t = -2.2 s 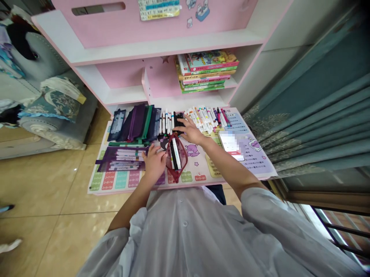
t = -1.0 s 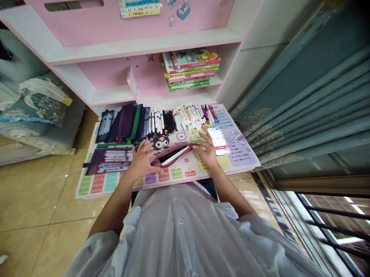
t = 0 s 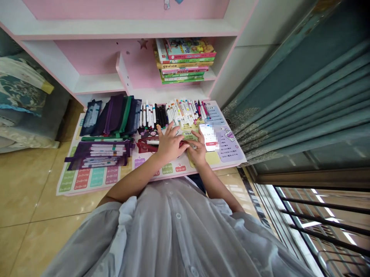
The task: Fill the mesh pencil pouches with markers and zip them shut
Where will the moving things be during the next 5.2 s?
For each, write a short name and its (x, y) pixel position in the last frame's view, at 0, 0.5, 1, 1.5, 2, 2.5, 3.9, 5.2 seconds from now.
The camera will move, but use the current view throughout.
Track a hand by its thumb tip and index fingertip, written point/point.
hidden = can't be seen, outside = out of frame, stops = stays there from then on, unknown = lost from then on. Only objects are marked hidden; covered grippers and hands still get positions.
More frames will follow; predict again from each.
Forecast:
left hand: (187, 145)/(184, 142) (181, 142)/(181, 146) (179, 142)/(180, 146) (178, 142)/(179, 147) (175, 143)/(176, 147) (173, 143)/(173, 148) (165, 144)/(166, 148) (159, 143)/(160, 147)

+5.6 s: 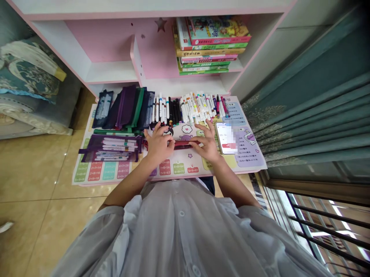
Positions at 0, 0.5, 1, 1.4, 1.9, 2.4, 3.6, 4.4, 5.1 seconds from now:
red mesh pencil pouch: (175, 145) (175, 143) (173, 142) (173, 141) (173, 141) (174, 140) (176, 138) (177, 138) (178, 140)
left hand: (171, 141)/(172, 145) (170, 141)/(171, 145) (166, 141)/(167, 145) (164, 141)/(165, 145) (162, 141)/(163, 145) (159, 140)/(160, 144) (155, 138)/(155, 142) (149, 138)/(149, 141) (156, 143)/(155, 139)
right hand: (189, 142)/(190, 143) (190, 141)/(190, 142) (191, 140)/(191, 141) (191, 139)/(192, 141) (191, 139)/(192, 141) (193, 139)/(193, 140) (196, 138)/(196, 139) (198, 138)/(198, 138) (198, 142)/(200, 139)

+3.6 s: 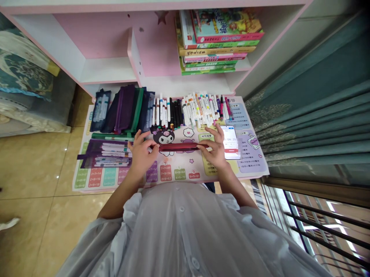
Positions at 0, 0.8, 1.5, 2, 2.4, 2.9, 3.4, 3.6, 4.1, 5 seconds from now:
red mesh pencil pouch: (177, 147) (179, 146) (180, 148) (185, 151) (175, 150) (126, 121) (103, 108) (104, 107) (104, 105) (105, 104)
left hand: (156, 145)/(156, 149) (150, 144)/(149, 148) (156, 149)/(156, 145) (166, 152)/(163, 151) (158, 147)/(157, 154) unknown
right hand: (198, 144)/(198, 145) (200, 144)/(200, 144) (200, 148)/(202, 145) (205, 147)/(204, 148) (196, 137)/(194, 137) (195, 137)/(194, 135) (194, 139)/(193, 138) (195, 139)/(194, 139) (193, 140)/(192, 139) (192, 141)/(191, 141)

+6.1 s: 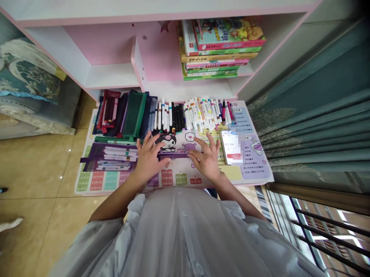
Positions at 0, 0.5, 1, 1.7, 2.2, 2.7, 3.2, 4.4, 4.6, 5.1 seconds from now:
left hand: (168, 157)/(165, 147) (163, 157)/(162, 157) (164, 160)/(166, 160) (165, 160)/(166, 161) (166, 160)/(166, 160) (167, 161)/(166, 161) (166, 161)/(166, 161) (161, 158)/(160, 160) (161, 158)/(160, 160) (159, 157)/(157, 159)
right hand: (189, 153)/(189, 154) (180, 157)/(183, 154) (164, 158)/(168, 160) (169, 158)/(168, 161) (172, 157)/(171, 162) (173, 159)/(172, 164) (176, 158)/(175, 163) (180, 156)/(180, 160) (181, 155)/(181, 160) (186, 152)/(186, 158)

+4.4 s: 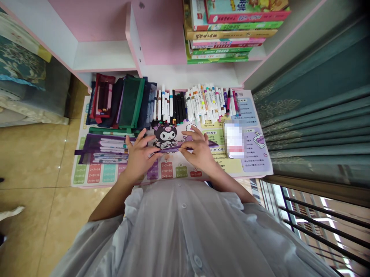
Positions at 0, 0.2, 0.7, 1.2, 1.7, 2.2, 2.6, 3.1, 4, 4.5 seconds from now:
purple mesh pencil pouch: (180, 147) (180, 147) (179, 145) (178, 145) (178, 143) (178, 143) (178, 142) (179, 142) (180, 142) (188, 144)
left hand: (161, 151)/(159, 152) (160, 151)/(159, 153) (158, 150)/(156, 151) (158, 150)/(156, 151) (156, 149)/(154, 151) (155, 150)/(153, 151) (152, 149)/(150, 150) (151, 149)/(149, 150) (151, 150)/(150, 152) (165, 159)/(163, 160)
right hand: (181, 149)/(181, 153) (182, 148)/(182, 153) (187, 145)/(187, 151) (189, 145)/(190, 150) (193, 143)/(194, 148) (196, 142)/(196, 147) (201, 141)/(201, 144) (203, 139)/(204, 143) (208, 137)/(208, 140) (193, 144)/(192, 149)

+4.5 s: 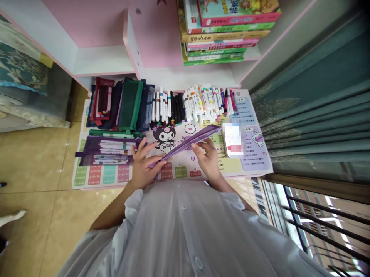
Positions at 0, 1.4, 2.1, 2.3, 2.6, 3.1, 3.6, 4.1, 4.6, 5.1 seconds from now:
purple mesh pencil pouch: (186, 144) (174, 150) stops
white marker with teal band: (169, 105) (169, 105) (169, 105) (169, 102) (169, 103) (179, 112) (173, 142) (172, 144) (173, 149) (172, 148)
left hand: (164, 159)/(162, 161) (164, 148)/(163, 154) stops
right hand: (191, 144)/(191, 149) (179, 139)/(183, 143) (168, 109)/(174, 107) (167, 110)/(173, 105) (167, 111)/(174, 105) (182, 129)/(185, 134) (176, 153)/(176, 152) (172, 153)/(174, 152) (166, 108)/(167, 108) (160, 107)/(166, 100)

